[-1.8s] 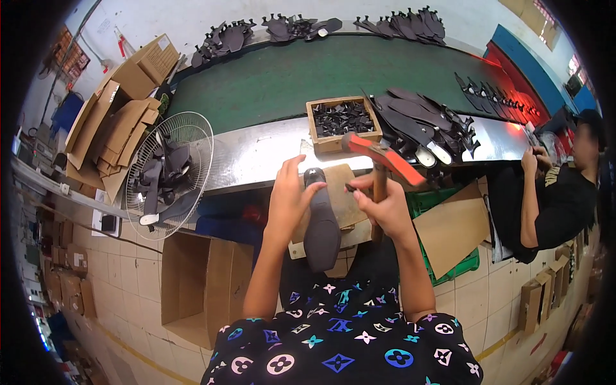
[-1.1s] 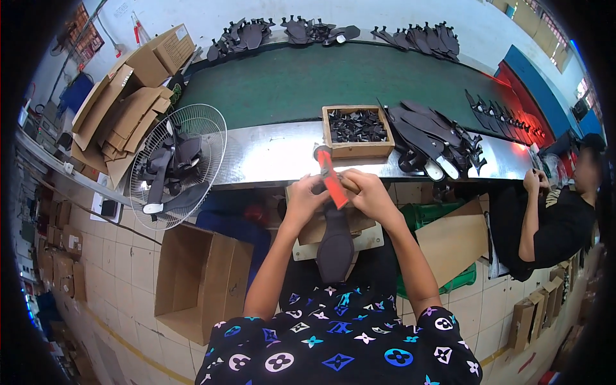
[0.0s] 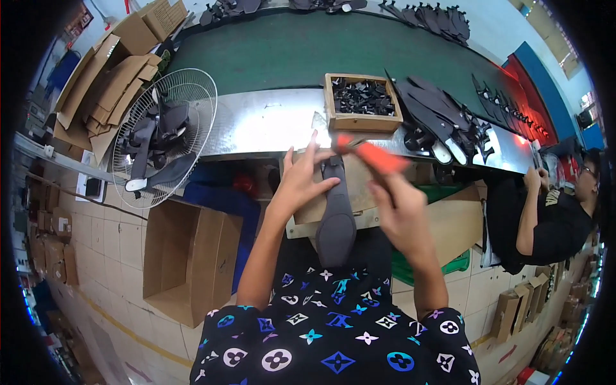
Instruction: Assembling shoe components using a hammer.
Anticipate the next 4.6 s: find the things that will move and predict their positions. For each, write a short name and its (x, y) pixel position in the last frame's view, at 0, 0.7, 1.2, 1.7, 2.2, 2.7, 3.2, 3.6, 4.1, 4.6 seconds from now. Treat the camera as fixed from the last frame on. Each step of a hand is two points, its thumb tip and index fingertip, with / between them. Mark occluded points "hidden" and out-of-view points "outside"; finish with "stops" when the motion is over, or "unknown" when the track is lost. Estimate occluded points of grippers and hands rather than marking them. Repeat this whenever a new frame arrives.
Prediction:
red-headed hammer with wooden handle: (381, 173) (352, 178) (343, 196) (343, 196) (343, 196) (343, 196) (343, 196) (343, 196) (343, 196) (336, 196)
dark heeled shoe sole: (336, 212) (341, 279) (328, 332) (342, 324) (370, 304) (389, 300) (381, 286) (195, 149) (175, 102) (175, 102)
dark heeled shoe sole: hidden hidden hidden hidden hidden hidden hidden (436, 119) (438, 106) (313, 177)
small black heel tip: (334, 159) (352, 221) (387, 301) (382, 282) (388, 275) (385, 260) (390, 240) hidden hidden hidden
left hand: (336, 184)/(313, 133) (348, 238)/(356, 239) (371, 317)/(377, 313) (368, 305)/(368, 296) (376, 286)/(382, 273) (383, 275)/(384, 281) (365, 263)/(370, 250) (188, 161)/(175, 148) (295, 161)/(280, 127) (310, 160)/(317, 159)
right hand: (374, 192)/(376, 169) (364, 193)/(361, 169) (391, 313)/(377, 288) (391, 297)/(369, 266) (384, 275)/(368, 261) (395, 271)/(369, 247) (392, 246)/(382, 227) (445, 161)/(461, 146) (463, 128)/(468, 130) (356, 216)/(365, 185)

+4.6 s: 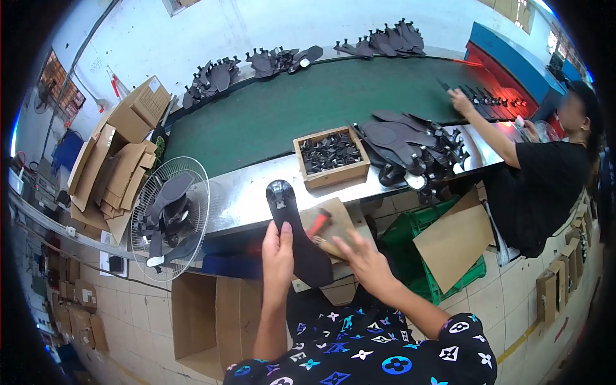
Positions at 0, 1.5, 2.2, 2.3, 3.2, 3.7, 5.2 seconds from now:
red-headed hammer with wooden handle: (329, 246) (422, 200) (419, 198) (421, 201) (307, 200) (326, 214) (361, 223)
dark heeled shoe sole: (296, 236) (334, 244) (334, 244) (334, 244) (331, 265) (343, 272) (331, 284)
small black heel tip: hidden (330, 159) (371, 205) (379, 204) hidden hidden (323, 238)
left hand: (291, 222)/(298, 220) (330, 161)/(328, 156) (366, 215)/(368, 204) (350, 204)/(348, 185) (309, 214)/(305, 214) (327, 225)/(317, 216) (324, 253)/(320, 247)
right hand: (352, 260)/(351, 231) (402, 202)/(390, 202) (381, 213)/(376, 200) (383, 210)/(386, 199) (316, 216)/(319, 209) (330, 226)/(328, 214) (354, 237)/(355, 224)

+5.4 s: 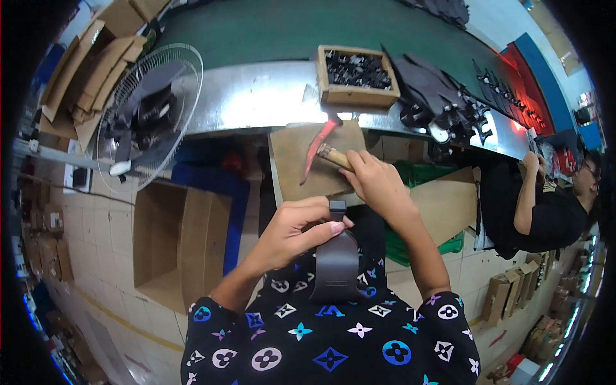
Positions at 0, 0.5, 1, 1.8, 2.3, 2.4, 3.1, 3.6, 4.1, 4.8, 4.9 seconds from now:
red-headed hammer with wooden handle: (337, 158) (334, 171) (334, 171) (334, 171) (334, 171) (334, 171) (334, 171) (334, 171) (371, 199) (408, 222) (411, 220)
dark heeled shoe sole: (336, 260) (329, 283) (338, 278) (214, 156) (147, 91) stops
dark heeled shoe sole: hidden hidden hidden (437, 93) (461, 66) (447, 70) (134, 122) (122, 154) stops
dark heeled shoe sole: hidden hidden hidden hidden hidden hidden (447, 73) (438, 84) (318, 181) (337, 200) (337, 200)
small black heel tip: (338, 206) (362, 241) (364, 243) hidden hidden hidden hidden hidden hidden hidden hidden
left hand: (339, 225)/(335, 227) (356, 261)/(372, 268) (361, 261)/(375, 268) (147, 156)/(155, 146) (207, 137)/(172, 110) (254, 112)/(226, 67) (125, 137)/(118, 128) (318, 144)/(291, 81) (302, 147)/(286, 126) (348, 70)/(347, 68) (348, 64)/(353, 62)
right hand: (352, 170)/(354, 158) (367, 251)/(341, 234) (378, 244)/(343, 239) (456, 123)/(455, 121) (472, 51)/(468, 51) (433, 34)/(428, 31) (462, 104)/(468, 99) (405, 108)/(388, 108) (375, 211)/(383, 206) (397, 222)/(394, 219) (399, 217)/(397, 210)

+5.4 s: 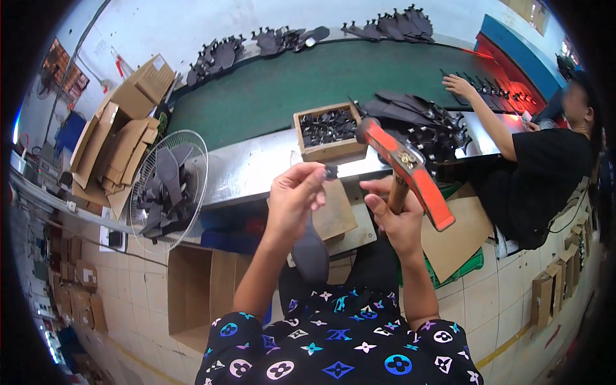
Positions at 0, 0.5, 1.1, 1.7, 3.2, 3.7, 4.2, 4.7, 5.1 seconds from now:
red-headed hammer with wooden handle: (400, 185) (352, 178) (318, 181) (313, 189) (355, 213) (323, 215) (324, 220) stops
dark heeled shoe sole: (309, 245) (306, 236) (326, 240) (329, 242) (328, 240) (312, 298) (311, 307) (327, 264) (162, 180)
small black heel tip: (330, 172) (324, 188) (312, 195) hidden (319, 195) (321, 253) (330, 273) hidden hidden
left hand: (318, 169)/(322, 167) (298, 183)/(285, 174) (313, 200)/(308, 189) (313, 201)/(309, 191) (318, 211)/(310, 186) (319, 269)/(324, 270) (326, 286)/(347, 291) (321, 268)/(330, 248) (145, 238)/(127, 242)
right hand: (367, 198)/(367, 184) (327, 194)/(330, 186) (317, 192)/(316, 183) (321, 201)/(318, 190) (349, 229)/(347, 210) (335, 223)/(326, 202) (332, 274)/(312, 261) (366, 211)/(358, 198) (441, 132)/(446, 120)

